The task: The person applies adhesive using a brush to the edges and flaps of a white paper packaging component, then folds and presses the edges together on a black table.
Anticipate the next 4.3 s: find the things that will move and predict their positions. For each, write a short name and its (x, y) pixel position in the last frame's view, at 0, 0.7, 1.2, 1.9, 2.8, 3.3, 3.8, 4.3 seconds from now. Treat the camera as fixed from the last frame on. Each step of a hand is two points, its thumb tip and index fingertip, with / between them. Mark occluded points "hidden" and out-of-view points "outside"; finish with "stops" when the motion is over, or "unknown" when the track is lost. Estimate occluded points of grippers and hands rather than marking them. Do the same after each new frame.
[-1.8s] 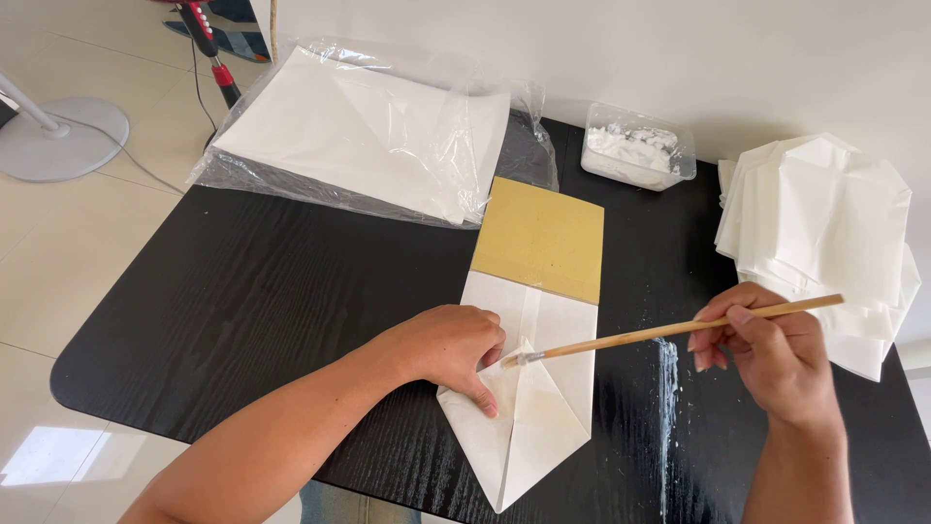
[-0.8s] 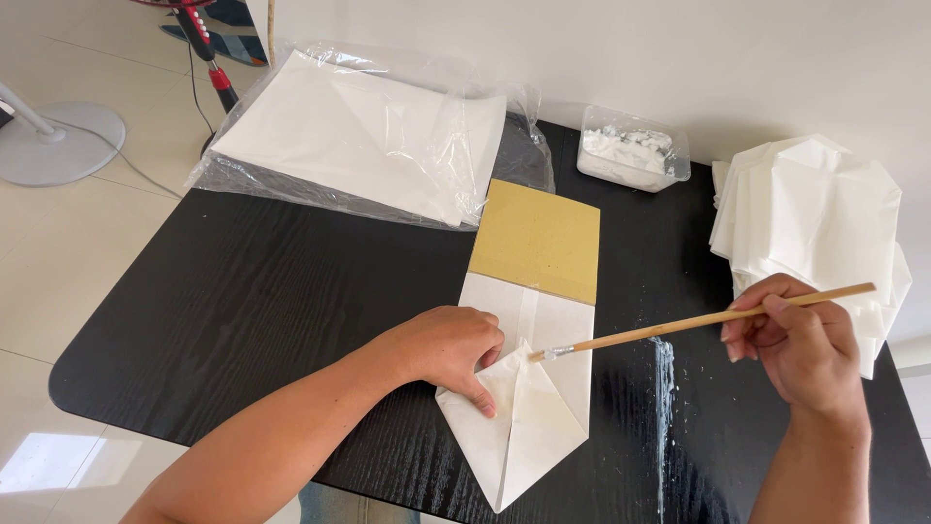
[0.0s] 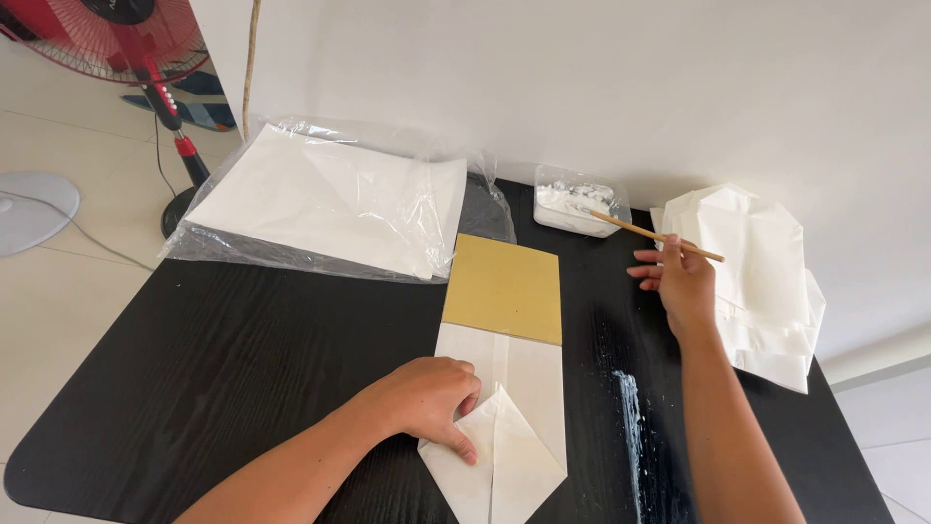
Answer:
white paper bag with yellow card insert: (500, 378) (502, 372) (504, 368) (502, 367) (505, 371) (503, 412) (501, 432) (503, 414)
left hand: (470, 467)/(457, 419) (477, 458)/(463, 410) (482, 455)/(474, 426) (492, 486)/(489, 456) (493, 497)/(511, 433) outside outside (486, 514)/(468, 479)
right hand: (673, 235)/(656, 243) (536, 441)/(531, 411) (534, 444)/(524, 433) (512, 451)/(532, 430) (537, 460)/(526, 424) outside outside outside/(534, 497)

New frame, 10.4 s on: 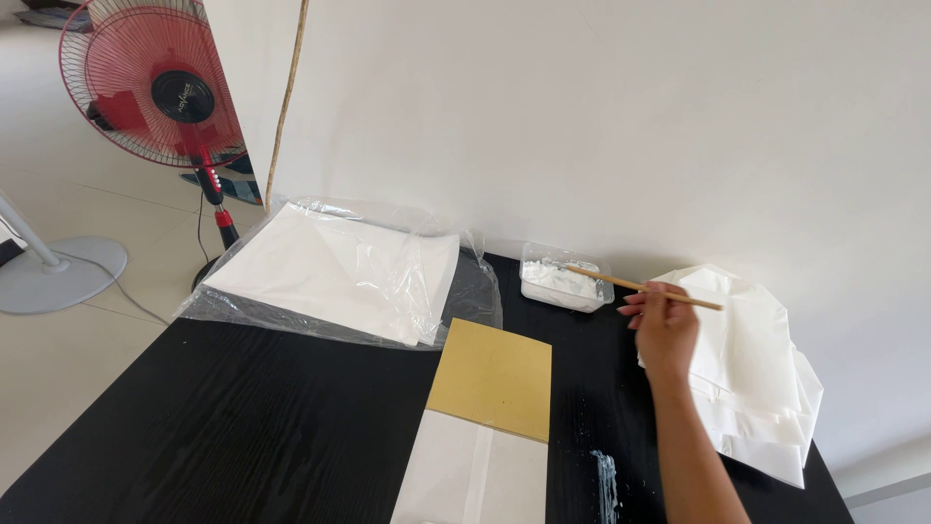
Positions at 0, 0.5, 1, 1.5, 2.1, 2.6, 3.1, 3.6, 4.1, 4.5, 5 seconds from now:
wooden glue brush: (640, 287) (659, 302) (625, 424) outside outside outside outside outside outside outside outside
right hand: (661, 287)/(647, 289) (698, 306)/(685, 302) (678, 388)/(664, 408) outside outside outside outside outside outside outside outside

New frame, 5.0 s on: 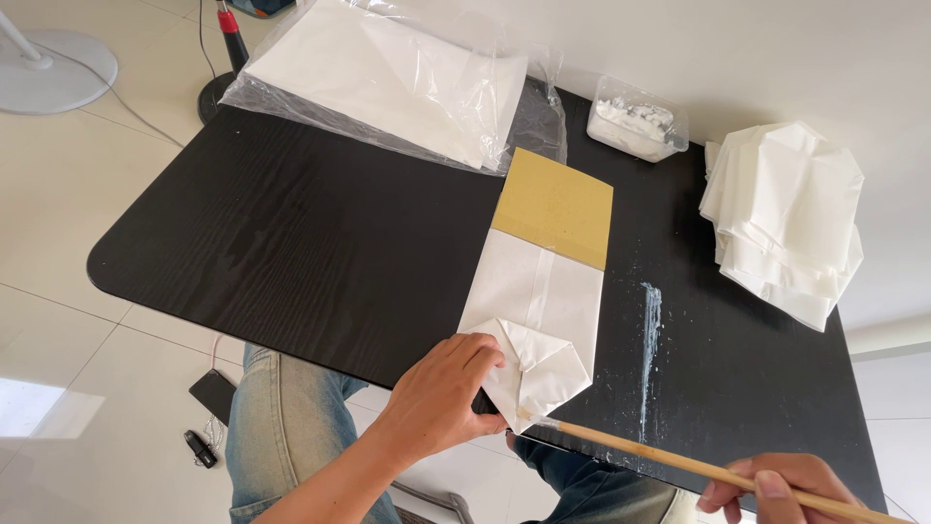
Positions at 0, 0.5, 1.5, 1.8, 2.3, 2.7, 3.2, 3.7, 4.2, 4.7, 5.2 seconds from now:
wooden glue brush: (727, 476) (734, 481) (700, 427) (673, 419) (720, 454) (721, 449) (724, 479) (700, 449) (680, 410) (716, 405) (707, 410)
right hand: (760, 470)/(725, 484) (812, 486)/(756, 509) (735, 412)/(708, 426) (701, 400)/(677, 413) (752, 437)/(727, 449) (759, 435)/(719, 458) (797, 482)/(757, 491) (732, 430)/(706, 442) (722, 401)/(693, 413) (766, 404)/(738, 409) (755, 407)/(730, 413)

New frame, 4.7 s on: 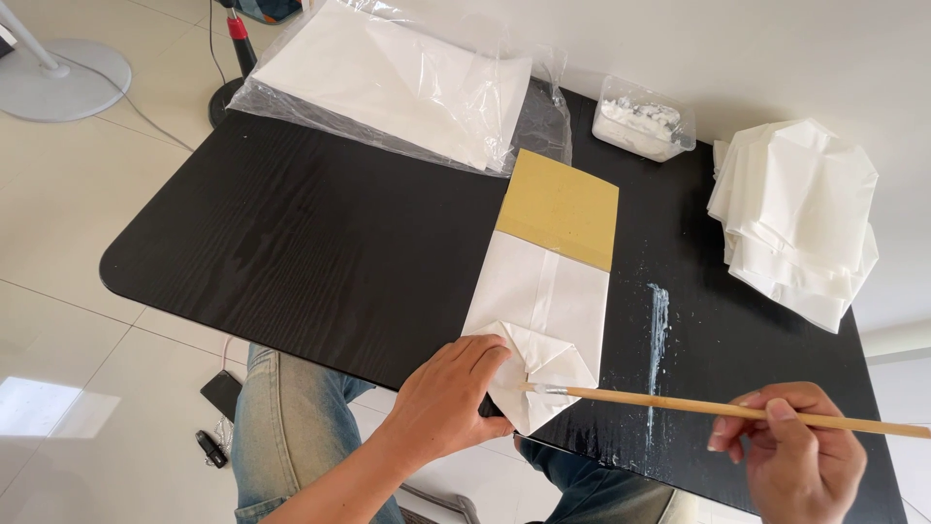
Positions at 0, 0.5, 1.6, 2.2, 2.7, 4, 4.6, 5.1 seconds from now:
wooden glue brush: (724, 409) (715, 414) (720, 411) (748, 428) (758, 430) (749, 483) outside (731, 508)
left hand: (509, 425)/(508, 358) (510, 427)/(508, 359) (510, 427)/(512, 355) (516, 428)/(531, 373) (513, 428)/(523, 342) stops
right hand: (775, 408)/(747, 413) (765, 411)/(738, 418) (771, 405)/(746, 413) (811, 424)/(783, 431) (810, 423)/(779, 434) (807, 495)/(786, 486) outside outside/(757, 519)

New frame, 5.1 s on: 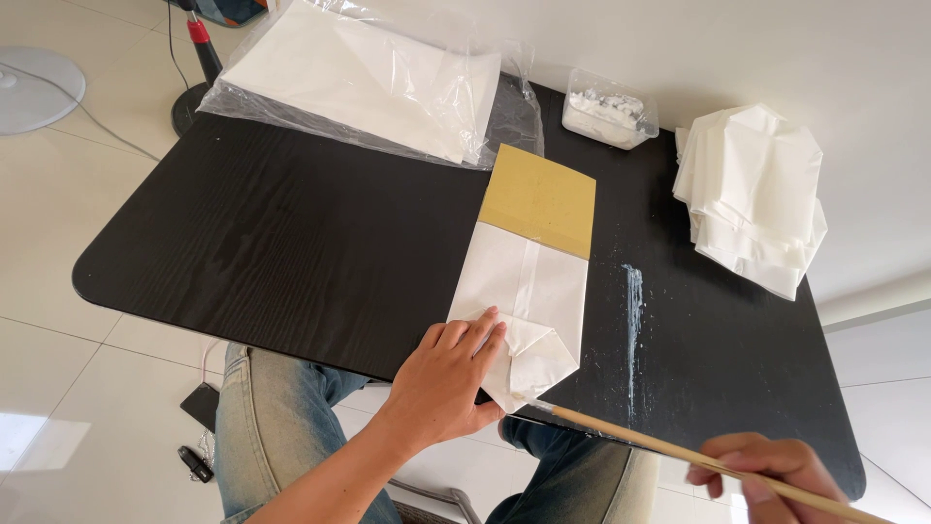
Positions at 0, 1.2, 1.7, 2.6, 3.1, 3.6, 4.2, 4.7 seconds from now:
wooden glue brush: (708, 463) (719, 466) (695, 485) (722, 462) (703, 460) (689, 450) (686, 424) (706, 451)
right hand: (747, 474)/(731, 470) (799, 496)/(777, 492) (741, 504)/(711, 494) (789, 491)/(765, 482) (765, 478)/(746, 475) (758, 468)/(736, 460) (716, 427)/(700, 427) (765, 444)/(742, 445)

